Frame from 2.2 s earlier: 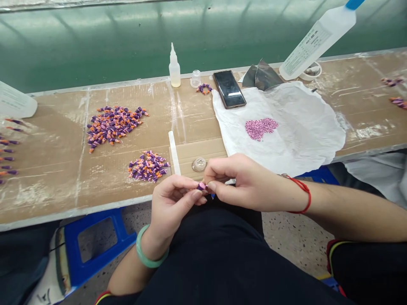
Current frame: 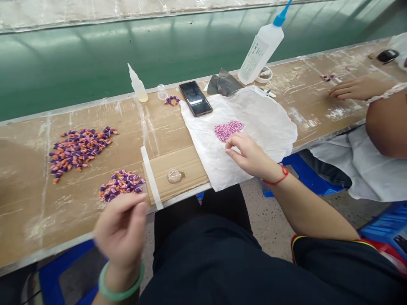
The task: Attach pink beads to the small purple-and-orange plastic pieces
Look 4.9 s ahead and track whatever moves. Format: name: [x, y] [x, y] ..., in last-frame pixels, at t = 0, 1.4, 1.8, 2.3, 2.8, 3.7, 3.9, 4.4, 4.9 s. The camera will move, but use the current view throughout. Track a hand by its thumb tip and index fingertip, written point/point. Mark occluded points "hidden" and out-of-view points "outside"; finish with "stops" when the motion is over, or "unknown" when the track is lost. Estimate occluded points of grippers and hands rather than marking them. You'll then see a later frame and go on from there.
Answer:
purple-and-orange plastic piece: hidden hidden hidden hidden [83, 168] [70, 174] [107, 181] [155, 204] [159, 205]
pink bead: hidden [207, 191] [203, 193] [201, 181] [197, 174] [200, 175] [193, 177] [177, 173] hidden
left hand: [159, 194]/[155, 189] [199, 188]/[198, 206] [201, 194]/[197, 212] [76, 191]/[80, 192] [86, 169]/[79, 172] [71, 177]/[65, 179] [107, 185]/[101, 185] [156, 206]/[153, 208] [163, 207]/[161, 208]
right hand: [227, 151]/[229, 154] [210, 186]/[210, 195] [208, 195]/[212, 203] [202, 179]/[207, 188] [198, 172]/[204, 180] [201, 175]/[206, 181] [196, 176]/[202, 184] [180, 175]/[188, 177] [177, 175]/[184, 176]

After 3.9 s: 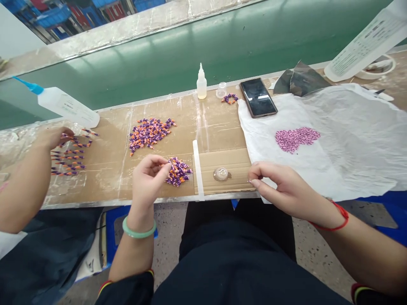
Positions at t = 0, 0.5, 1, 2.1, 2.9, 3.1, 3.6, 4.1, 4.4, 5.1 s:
purple-and-orange plastic piece: [170, 162] [204, 193] [206, 195] [215, 197] [215, 200] [215, 199] [213, 197] [159, 182] [160, 171] [159, 185]
pink bead: [249, 180] [228, 171] hidden [219, 194] [218, 196] [218, 196] [216, 193] hidden hidden hidden
left hand: [170, 165]/[166, 164] [206, 195]/[202, 196] [211, 198]/[208, 198] [218, 203]/[215, 198] [219, 205]/[217, 202] [218, 203]/[216, 201] [219, 202]/[214, 199] [159, 181]/[157, 183] [156, 172]/[156, 174] [133, 152]/[131, 154]
right hand: [253, 180]/[259, 189] [231, 173]/[239, 178] [226, 172]/[232, 176] [228, 197]/[230, 203] [223, 201]/[223, 210] [224, 199]/[226, 208] [221, 195]/[227, 205] [249, 187]/[245, 191] [259, 183]/[254, 191] [322, 158]/[309, 161]

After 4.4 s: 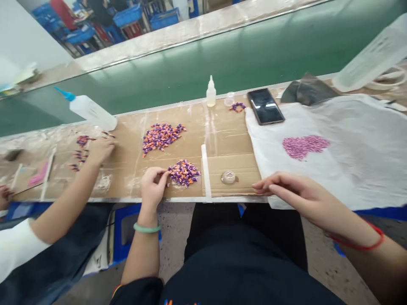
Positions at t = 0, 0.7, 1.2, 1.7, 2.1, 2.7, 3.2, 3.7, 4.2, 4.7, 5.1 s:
purple-and-orange plastic piece: [169, 172] [163, 185] stops
purple-and-orange plastic piece: hidden [141, 151] [201, 177] [226, 210] [235, 207] [240, 203] [269, 190] [268, 189] [267, 192] [266, 197] [216, 197]
pink bead: hidden hidden hidden hidden hidden hidden [278, 186] [278, 189] [278, 193] [279, 197] [238, 173]
left hand: [164, 173]/[164, 176] [143, 154]/[141, 156] [203, 178]/[199, 181] [230, 212]/[226, 216] [238, 207]/[234, 213] [248, 204]/[242, 208] [274, 187]/[273, 194] [265, 187]/[268, 198] [276, 204]/[269, 206] [266, 194]/[269, 203] [220, 196]/[217, 198]
right hand: [262, 184]/[258, 193] [323, 162]/[312, 165] [297, 161]/[298, 160] [299, 159]/[299, 161] [299, 159]/[298, 162] [298, 161]/[295, 165] [285, 185]/[286, 194] [282, 186]/[281, 197] [279, 205]/[288, 211] [283, 203]/[292, 211] [245, 175]/[248, 180]

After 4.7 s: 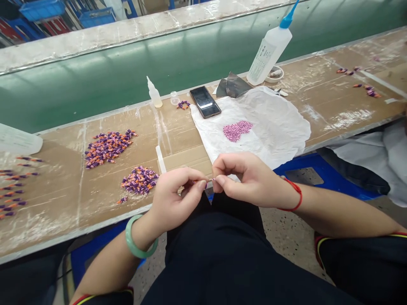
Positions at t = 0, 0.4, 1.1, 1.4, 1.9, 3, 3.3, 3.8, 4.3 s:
small pile of purple-and-orange pieces: [140, 180] [140, 180] [140, 180] [140, 180] [140, 180] [140, 180] [140, 180] [140, 180] [134, 189]
purple-and-orange plastic piece: [205, 182] [172, 196] [169, 200] [163, 195] [170, 196] [178, 192] [182, 194] [112, 212] hidden
pink bead: [213, 180] [192, 167] [177, 182] [167, 192] [172, 193] [181, 191] [184, 192] hidden hidden
left hand: [204, 180]/[208, 187] [175, 194]/[173, 196] [170, 197]/[168, 200] [161, 197]/[162, 198] [170, 201]/[168, 200] [179, 194]/[176, 193] [185, 199]/[177, 199] [112, 215]/[113, 216] [126, 199]/[120, 180]
right hand: [217, 183]/[223, 188] [197, 167]/[201, 171] [189, 171]/[193, 173] [175, 187]/[184, 188] [178, 194]/[185, 199] [184, 200]/[196, 195] [190, 192]/[191, 200] [168, 208]/[166, 216] [143, 207]/[131, 178]

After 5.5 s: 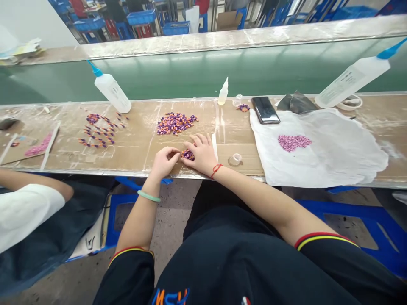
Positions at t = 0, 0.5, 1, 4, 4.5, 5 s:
small pile of purple-and-orange pieces: [189, 155] [188, 156] [190, 153] [232, 75] stops
left hand: [179, 155]/[180, 154] [170, 167]/[174, 167] [211, 193]/[212, 186] [217, 61]/[215, 60] unknown
right hand: [182, 159]/[184, 147] [181, 155]/[182, 156] [183, 155]/[184, 153] [354, 146]/[345, 147] [270, 203]/[284, 212] [233, 194]/[229, 189]

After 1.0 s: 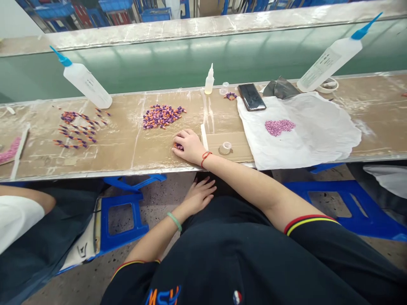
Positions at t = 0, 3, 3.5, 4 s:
small pile of purple-and-orange pieces: [181, 147] [217, 62] stops
left hand: [204, 185]/[205, 178] [200, 48]/[198, 47] unknown
right hand: [173, 148]/[174, 147] [333, 126]/[325, 127] [261, 188]/[274, 195] [226, 184]/[222, 179]

